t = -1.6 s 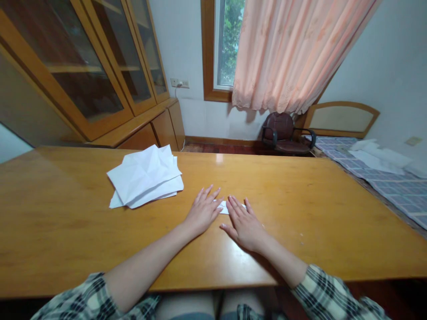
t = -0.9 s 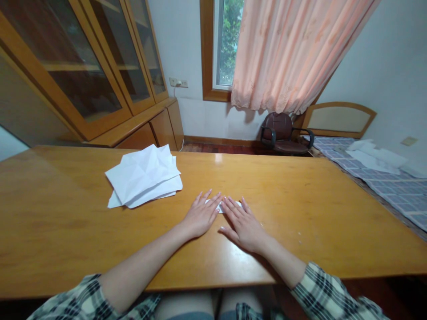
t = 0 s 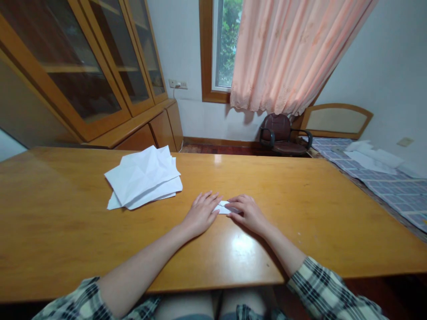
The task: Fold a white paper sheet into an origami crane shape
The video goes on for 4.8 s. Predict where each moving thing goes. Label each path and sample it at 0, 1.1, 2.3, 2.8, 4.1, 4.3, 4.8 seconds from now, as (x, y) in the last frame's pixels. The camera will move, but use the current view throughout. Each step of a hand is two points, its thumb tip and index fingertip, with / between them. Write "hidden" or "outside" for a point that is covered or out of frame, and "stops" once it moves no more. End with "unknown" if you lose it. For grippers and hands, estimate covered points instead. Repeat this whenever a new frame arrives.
left hand: (218, 210)/(223, 198) (216, 210)/(221, 206) (219, 216)/(223, 211) (219, 212)/(223, 210) (218, 201)/(219, 201) (218, 202)/(219, 201) (220, 205)/(217, 205)
right hand: (228, 215)/(225, 206) (228, 214)/(226, 206) (228, 214)/(226, 206) (228, 216)/(224, 209) (225, 202)/(222, 201) (224, 204)/(221, 202) (223, 207)/(223, 204)

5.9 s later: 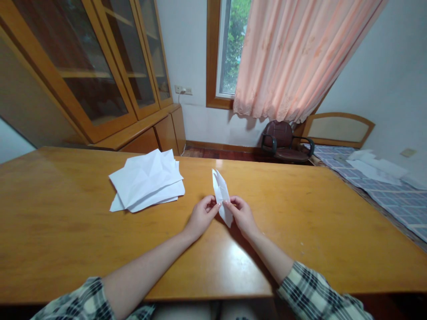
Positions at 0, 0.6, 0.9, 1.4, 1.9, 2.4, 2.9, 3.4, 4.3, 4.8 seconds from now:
folded white origami paper: (222, 198) (223, 197) (224, 197) (225, 197) (224, 200) (223, 202) (225, 205) (222, 207) stops
left hand: (222, 205)/(221, 204) (219, 201)/(219, 206) (219, 200)/(218, 207) (221, 203)/(220, 200) (220, 200)/(220, 200) (220, 201)/(221, 208) (222, 206)/(222, 215) (221, 204)/(216, 215) (221, 203)/(221, 211) (221, 203)/(220, 210)
right hand: (225, 202)/(225, 204) (224, 204)/(223, 204) (224, 205)/(223, 200) (224, 206)/(224, 202) (223, 207)/(224, 205) (227, 202)/(226, 209) (227, 202)/(230, 213) (224, 205)/(230, 216) (227, 204)/(227, 212) (230, 202)/(229, 208)

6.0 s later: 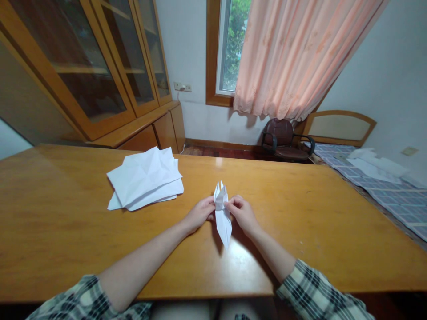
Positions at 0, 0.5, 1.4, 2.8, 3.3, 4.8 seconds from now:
left hand: (224, 204)/(226, 205) (222, 208)/(225, 202) (219, 200)/(218, 197) (221, 204)/(219, 211) (223, 209)/(221, 214) (224, 213)/(225, 209)
right hand: (225, 202)/(228, 210) (227, 202)/(228, 209) (222, 205)/(226, 204) (230, 201)/(232, 194) (233, 204)/(229, 205) (230, 205)/(229, 205)

